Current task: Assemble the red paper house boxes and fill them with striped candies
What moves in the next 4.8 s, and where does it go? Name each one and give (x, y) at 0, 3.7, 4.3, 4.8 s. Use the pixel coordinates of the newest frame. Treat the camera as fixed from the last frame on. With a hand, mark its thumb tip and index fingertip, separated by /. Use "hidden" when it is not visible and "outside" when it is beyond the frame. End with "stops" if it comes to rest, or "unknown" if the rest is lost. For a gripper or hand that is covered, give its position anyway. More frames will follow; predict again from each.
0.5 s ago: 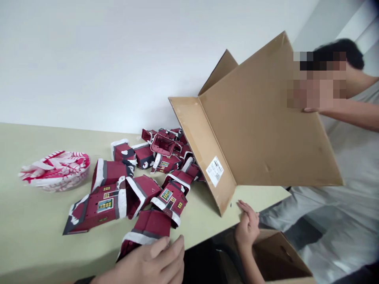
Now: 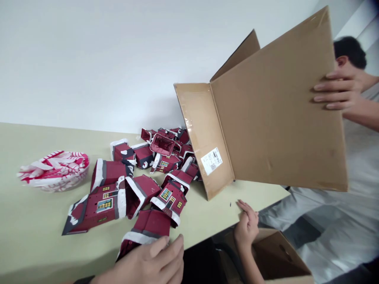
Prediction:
red paper house box: hidden (225, 152) (219, 159) (204, 169)
left hand: (168, 267)/(180, 261) (177, 283)/(182, 264) (179, 281)/(184, 263) (174, 276)/(182, 261)
right hand: (245, 213)/(237, 205) (230, 149)/(235, 145) (228, 163)/(226, 166) (204, 184)/(196, 176)

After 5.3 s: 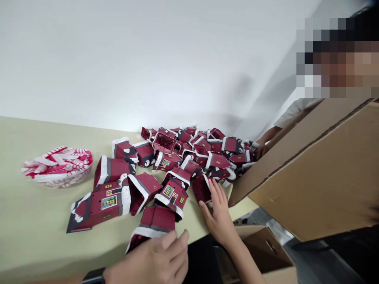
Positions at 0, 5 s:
left hand: (178, 273)/(184, 254) (168, 261)/(181, 250)
right hand: (202, 200)/(207, 180) (212, 155)/(209, 140)

